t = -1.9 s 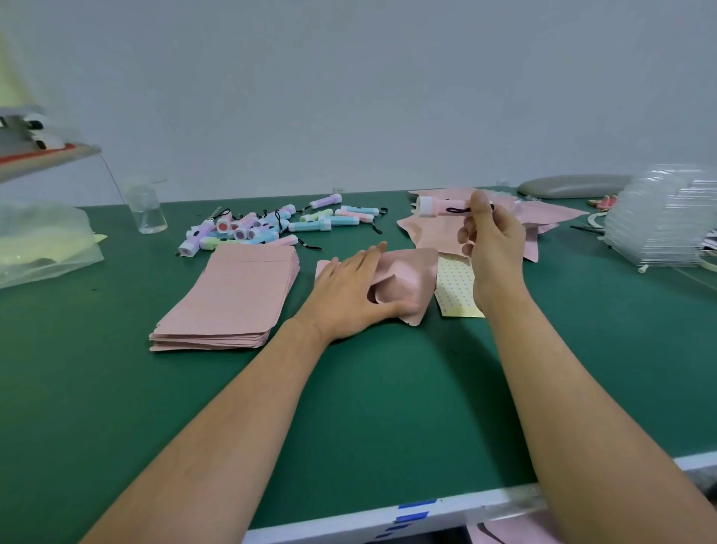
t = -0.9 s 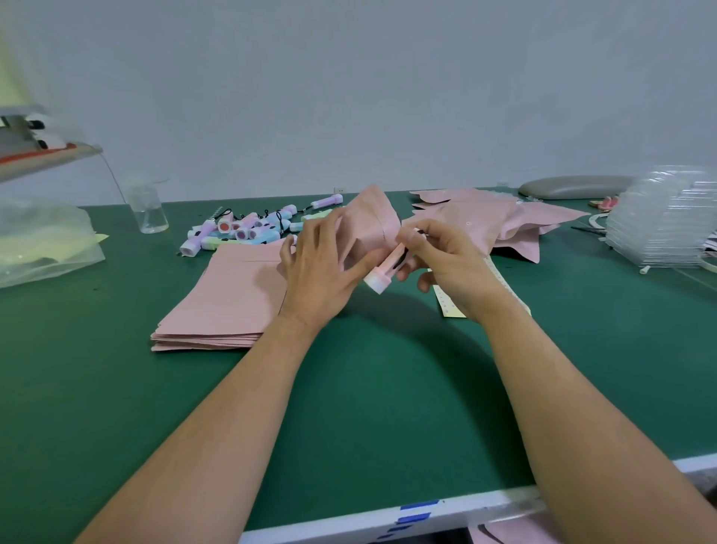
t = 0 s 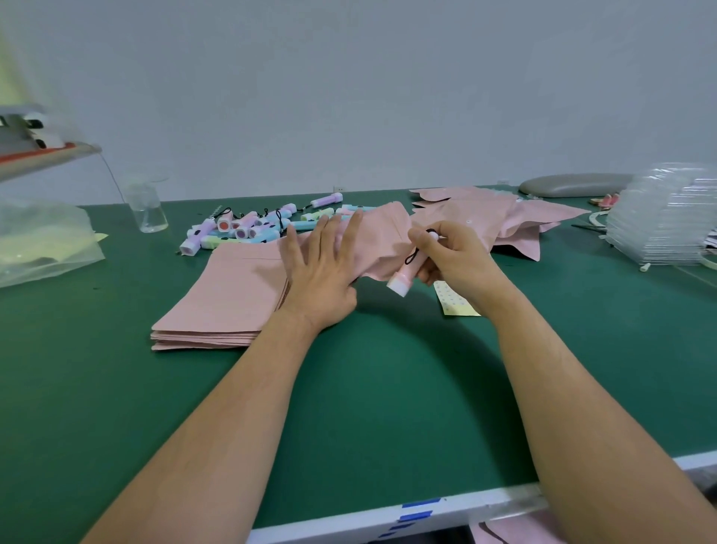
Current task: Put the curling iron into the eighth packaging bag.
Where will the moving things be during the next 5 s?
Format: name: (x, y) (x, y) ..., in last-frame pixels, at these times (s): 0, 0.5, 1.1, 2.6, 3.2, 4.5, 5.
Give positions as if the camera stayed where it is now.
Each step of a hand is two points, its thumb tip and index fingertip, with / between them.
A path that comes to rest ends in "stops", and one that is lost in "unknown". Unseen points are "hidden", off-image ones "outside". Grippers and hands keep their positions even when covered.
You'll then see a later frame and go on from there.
pink packaging bag: (370, 242) (387, 241) (390, 203) (371, 250) (380, 272) (392, 261) (357, 230)
small pink curling iron with black strap: (411, 266) (446, 262) (447, 248) (414, 225) (411, 240) hidden hidden
left hand: (344, 288)/(352, 211) (397, 292)/(361, 216) (370, 235)/(365, 253) (403, 286)/(383, 241) (421, 282)/(400, 243) (406, 292)/(387, 209) (384, 260)/(327, 188)
right hand: (414, 231)/(416, 250) (442, 222)/(446, 247) (460, 215)/(446, 233) (432, 195)/(428, 201) (396, 242)/(401, 240) (401, 258)/(408, 272) (401, 218)/(394, 253)

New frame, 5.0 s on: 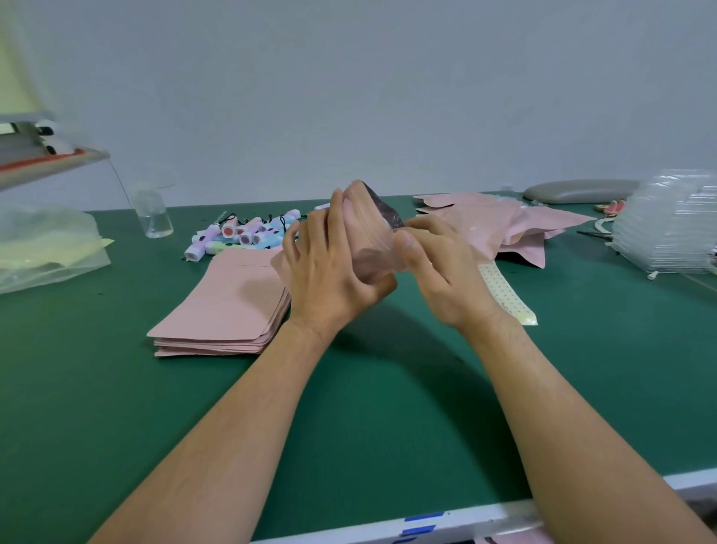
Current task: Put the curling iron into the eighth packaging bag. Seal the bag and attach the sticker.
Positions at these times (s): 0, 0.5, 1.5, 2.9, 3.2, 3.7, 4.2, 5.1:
pink packaging bag: (361, 238) (380, 240) (373, 265) (385, 323) (385, 328) (385, 332) (382, 307) (370, 271)
left hand: (388, 267)/(331, 196) (407, 257)/(358, 194) (355, 213)/(323, 205) (366, 256)/(369, 266) (381, 265)/(371, 250) (386, 271)/(370, 249) (376, 255)/(345, 242) (381, 276)/(353, 259)
right hand: (404, 226)/(397, 261) (391, 241)/(405, 286) (434, 215)/(429, 238) (399, 260)/(409, 241) (396, 262)/(407, 233) (394, 267)/(415, 238) (400, 265)/(404, 251) (486, 256)/(490, 273)

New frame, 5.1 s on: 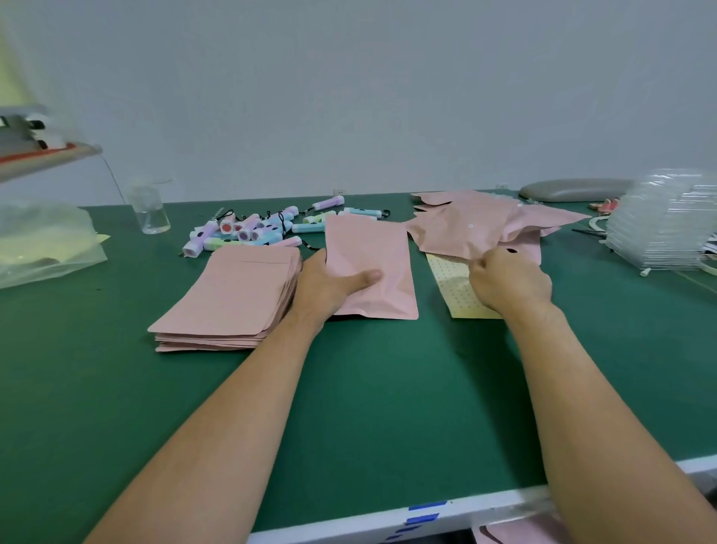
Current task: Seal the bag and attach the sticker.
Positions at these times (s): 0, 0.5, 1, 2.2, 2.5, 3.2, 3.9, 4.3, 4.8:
pink packaging bag: (370, 267) (368, 282) (370, 279) (359, 279) (359, 279) (362, 281) (385, 286) (398, 261) (394, 258)
yellow sticker sheet: (464, 287) (452, 285) (441, 269) (441, 270) (439, 271) (493, 287) stops
left hand: (382, 272)/(353, 255) (360, 265)/(362, 250) (400, 272)/(402, 260) (405, 273)/(404, 248) (405, 276)/(406, 250) (359, 270)/(327, 256) (410, 280)/(355, 250) (396, 276)/(380, 261) (391, 271)/(383, 255)
right hand: (485, 253)/(488, 269) (430, 317)/(435, 273) (414, 286)/(427, 278) (414, 276)/(414, 276) (413, 275)/(414, 278) (460, 266)/(456, 273) (422, 251)/(421, 259) (418, 239)/(412, 257) (408, 246)/(402, 254)

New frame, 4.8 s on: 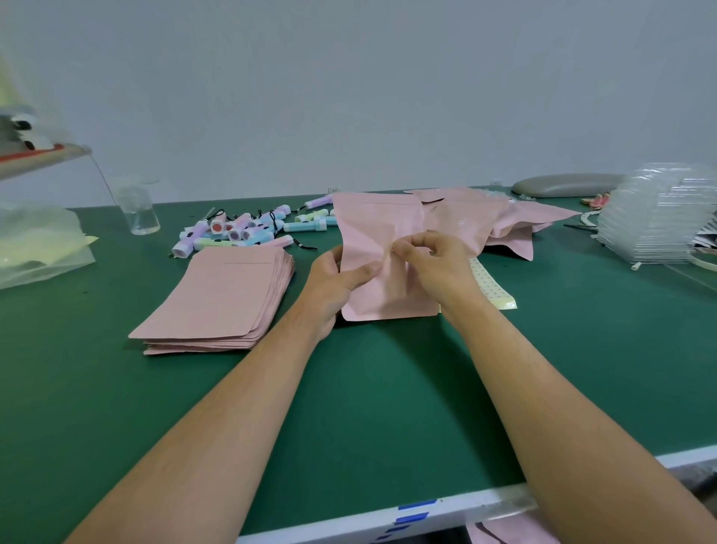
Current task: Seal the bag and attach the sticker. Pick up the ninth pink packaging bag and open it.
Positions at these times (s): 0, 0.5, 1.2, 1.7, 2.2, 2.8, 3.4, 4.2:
pink packaging bag: (384, 256) (382, 253) (378, 250) (367, 223) (501, 213) (509, 211) stops
pink packaging bag: hidden hidden hidden hidden (214, 290) (214, 290) (229, 290) (387, 223)
tiny round sticker: hidden hidden (388, 239) (372, 207) hidden hidden hidden hidden
left hand: (382, 269)/(374, 252) (383, 267)/(376, 249) (371, 251)/(372, 248) (336, 228)/(335, 228) (350, 245)/(317, 236) (325, 255)/(340, 239) (309, 267)/(314, 259) (366, 281)/(388, 250)
right hand: (398, 243)/(393, 251) (397, 243)/(396, 239) (410, 233)/(423, 219) (393, 247)/(394, 253) (501, 223)/(498, 222) (399, 262)/(408, 228) (377, 274)/(372, 256) (401, 244)/(396, 255)

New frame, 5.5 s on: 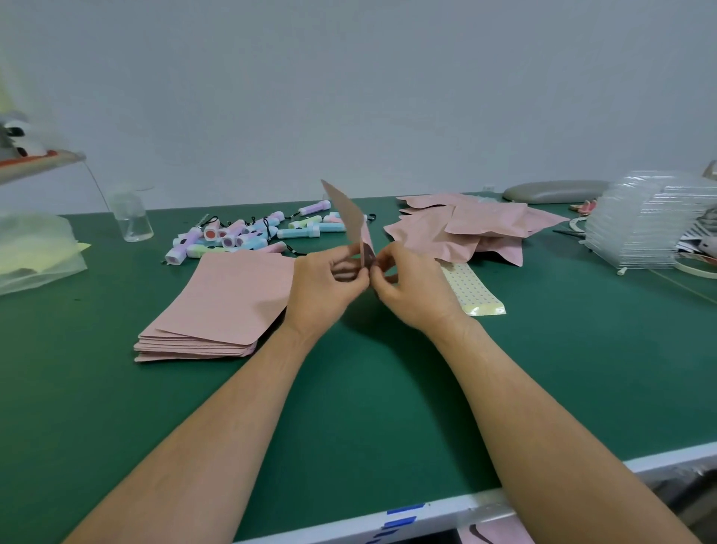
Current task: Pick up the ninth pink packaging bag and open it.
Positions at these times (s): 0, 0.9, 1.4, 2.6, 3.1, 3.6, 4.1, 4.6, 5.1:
pink packaging bag: (354, 224) (357, 236) (374, 236) (386, 233) (372, 230) (367, 234) (404, 247) (396, 243) (393, 239)
left hand: (368, 272)/(374, 248) (355, 261)/(357, 284) (362, 271)/(372, 281) (376, 258)/(376, 259) (334, 240)/(334, 229) (331, 264)/(330, 235) (336, 293)/(321, 245) (327, 278)/(316, 250) (306, 262)/(274, 235)
right hand: (372, 266)/(376, 268) (372, 264)/(381, 286) (371, 264)/(379, 286) (390, 255)/(397, 279) (399, 277)/(401, 289) (391, 272)/(393, 288) (408, 265)/(406, 280) (399, 263)/(399, 279) (393, 264)/(392, 279)

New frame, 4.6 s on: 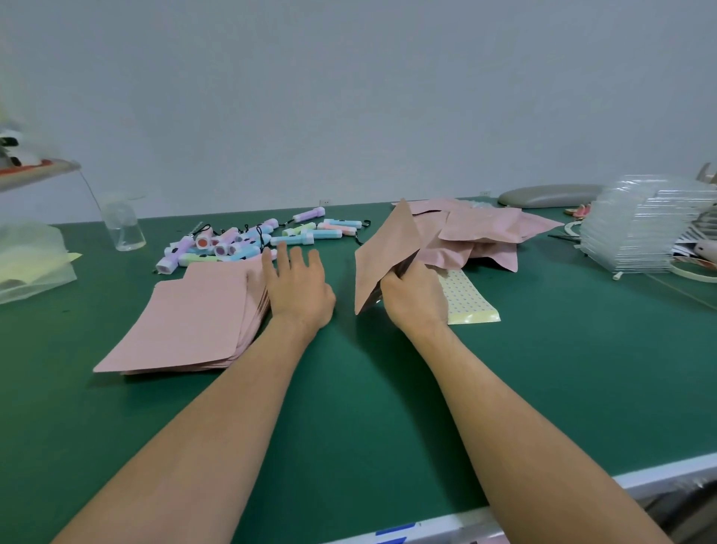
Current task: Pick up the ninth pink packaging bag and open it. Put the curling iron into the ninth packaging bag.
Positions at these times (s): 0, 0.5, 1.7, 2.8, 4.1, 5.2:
pink packaging bag: (387, 251) (381, 248) (386, 234) (348, 235) (308, 236) (296, 249)
left hand: (319, 286)/(308, 257) (298, 270)/(266, 243) (371, 284)/(367, 245) (333, 272)/(333, 223) (307, 265)/(315, 259) (290, 255)/(283, 238)
right hand: (391, 270)/(391, 286) (385, 271)/(384, 287) (389, 278)/(386, 256) (354, 271)/(369, 224) (366, 273)/(363, 290) (350, 281)/(360, 279)

